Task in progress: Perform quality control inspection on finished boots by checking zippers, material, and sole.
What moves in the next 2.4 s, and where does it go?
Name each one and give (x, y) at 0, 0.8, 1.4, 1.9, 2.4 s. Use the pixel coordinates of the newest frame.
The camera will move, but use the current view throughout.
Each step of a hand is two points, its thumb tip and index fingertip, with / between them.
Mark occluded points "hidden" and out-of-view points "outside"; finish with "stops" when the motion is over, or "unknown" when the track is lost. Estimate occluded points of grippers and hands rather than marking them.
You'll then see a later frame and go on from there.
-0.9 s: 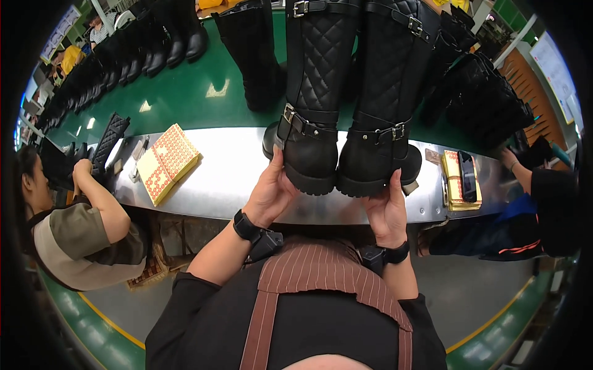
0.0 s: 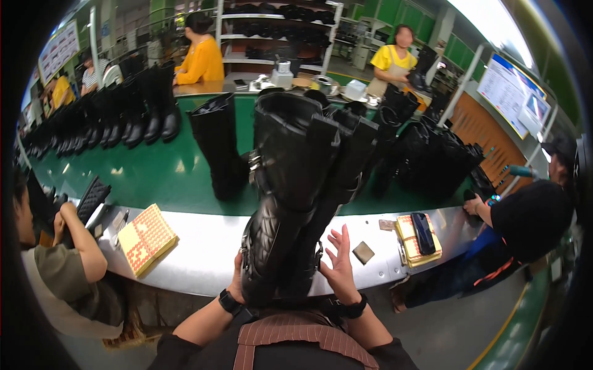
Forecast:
pair of black quilted buckle boots: (296, 194) (329, 215) (287, 233) (151, 206) (184, 97)
left hand: (244, 247)/(274, 238) (254, 247)/(239, 235) (299, 266)/(283, 229) (156, 202)/(148, 196) (189, 94)/(178, 93)
right hand: (315, 261)/(337, 229) (331, 240)/(333, 231) (299, 252)/(309, 221) (324, 267)/(324, 259) (315, 276)/(315, 275)

